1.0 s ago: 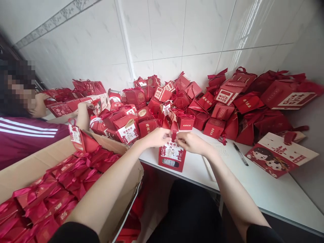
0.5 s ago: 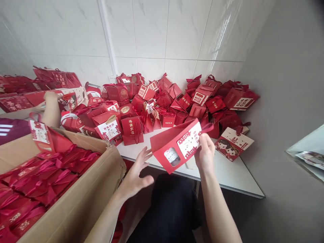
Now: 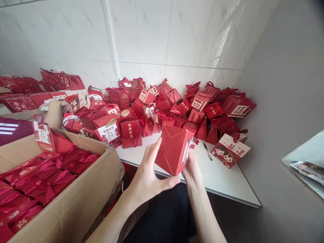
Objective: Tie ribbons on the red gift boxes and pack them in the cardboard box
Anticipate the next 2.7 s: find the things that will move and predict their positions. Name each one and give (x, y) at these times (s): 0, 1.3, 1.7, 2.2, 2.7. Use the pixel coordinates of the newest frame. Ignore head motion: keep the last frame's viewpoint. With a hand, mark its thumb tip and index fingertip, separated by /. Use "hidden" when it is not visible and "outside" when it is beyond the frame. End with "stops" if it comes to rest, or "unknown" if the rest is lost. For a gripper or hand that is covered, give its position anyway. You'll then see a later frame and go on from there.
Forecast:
red window gift box with red strap: (174, 149) (182, 166) (153, 136) (159, 132) (159, 133)
left hand: (177, 176)/(162, 137) (174, 172)/(168, 157) (153, 143)/(145, 139) (158, 138)/(153, 135) (158, 139)/(152, 134)
right hand: (187, 146)/(182, 143) (212, 173)/(201, 159) (210, 172)/(204, 173) (205, 151)/(203, 152) (206, 151)/(206, 146)

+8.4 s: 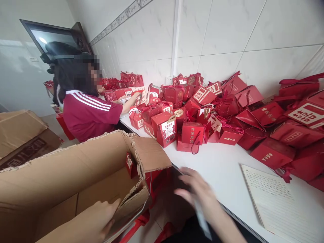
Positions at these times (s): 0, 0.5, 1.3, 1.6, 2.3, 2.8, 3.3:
black pen: (198, 209) (152, 180) (168, 174) (288, 224) outside outside outside
large open cardboard box: (76, 186) (71, 187) (85, 186) (103, 172) (163, 163) hidden hidden
left hand: (110, 219)/(121, 213) (110, 215)/(119, 207) (140, 185)/(142, 182) (140, 170)/(138, 166) (267, 175)/(272, 179) (267, 181)/(271, 180) (266, 181)/(271, 181)
right hand: (184, 188)/(183, 180) (148, 175)/(147, 170) (168, 165)/(166, 162) (249, 193)/(237, 185) (291, 182)/(298, 191) (290, 186)/(303, 199) (289, 188)/(305, 201)

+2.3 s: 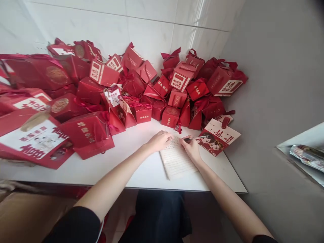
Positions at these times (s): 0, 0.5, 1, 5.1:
black pen: (191, 138) (192, 136) (190, 137) (190, 150)
left hand: (169, 140)/(172, 141) (171, 144)/(174, 141) (171, 144)/(174, 141) (30, 210)/(43, 189)

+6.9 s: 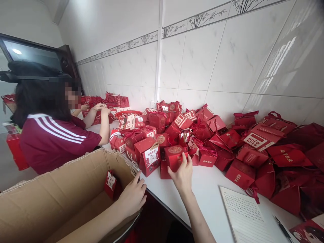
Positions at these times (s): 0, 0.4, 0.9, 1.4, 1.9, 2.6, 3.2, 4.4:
red gift box with ribbon bow and gold lettering: (176, 157) (196, 183) (200, 188) stops
red window gift box with gold handle: (148, 156) (148, 156) (147, 155) (148, 156) (167, 169) (180, 198) (181, 195) hidden
red window gift box with red strap: hidden hidden hidden hidden (143, 158) (149, 171) (152, 170) (177, 210)
left hand: (146, 194)/(145, 190) (146, 195)/(146, 191) (147, 196)/(146, 190) (148, 196)/(147, 191) (148, 190)/(149, 185) (150, 182)/(156, 163) (143, 183)/(151, 166) (167, 160)/(167, 158)
right hand: (171, 165)/(184, 153) (191, 195)/(188, 183) (144, 161)/(157, 144) (145, 161)/(157, 144) (158, 174)/(178, 149) (181, 194)/(196, 176) (196, 186)/(196, 178) (186, 177)/(182, 174)

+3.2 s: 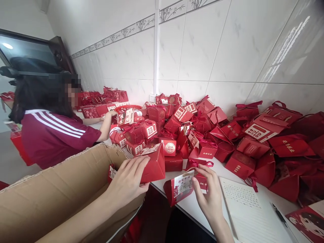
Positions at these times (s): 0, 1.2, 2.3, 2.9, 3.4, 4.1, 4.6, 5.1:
red window gift box with gold handle: (181, 187) hidden hidden (174, 202) (174, 202) hidden hidden hidden
red window gift box with red strap: (150, 164) (174, 204) hidden (129, 208) (100, 226) (123, 220) (133, 218) (136, 236)
left hand: (142, 176)/(150, 160) (166, 153)/(166, 151) (167, 158)/(161, 161) (144, 152)/(142, 151) (128, 157)/(140, 145) (137, 163)/(153, 147) (143, 165)/(157, 149) (146, 173)/(163, 157)
right hand: (195, 178)/(196, 170) (185, 170)/(181, 167) (153, 211)/(165, 162) (158, 158)/(150, 151) (150, 161)/(135, 156) (163, 164)/(150, 166) (164, 165)/(156, 164) (159, 167)/(158, 171)

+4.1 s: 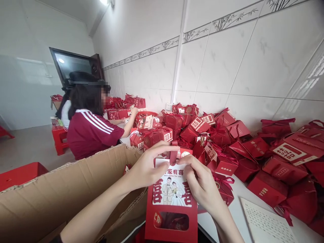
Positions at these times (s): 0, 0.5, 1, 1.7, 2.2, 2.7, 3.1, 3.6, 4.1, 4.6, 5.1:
red window gift box with red strap: (172, 198) (176, 197) (180, 205) (186, 213) (190, 213) (247, 237) outside outside outside (244, 238) outside
left hand: (165, 163)/(180, 151) (170, 165)/(183, 153) (174, 173)/(190, 160) (177, 171)/(194, 160) (184, 173)/(199, 161) (253, 192)/(270, 184) (265, 201)/(275, 199) (247, 192)/(261, 184) (239, 189)/(239, 186) (234, 197)/(246, 184) (233, 199)/(244, 188)
right hand: (187, 168)/(176, 167) (188, 168)/(182, 166) (186, 169)/(184, 173) (188, 172)/(185, 174) (194, 177)/(188, 171) (254, 197)/(252, 195) (273, 214)/(262, 204) (256, 204)/(249, 200) (249, 199)/(242, 194) (245, 199)/(239, 195) (247, 204)/(243, 202)

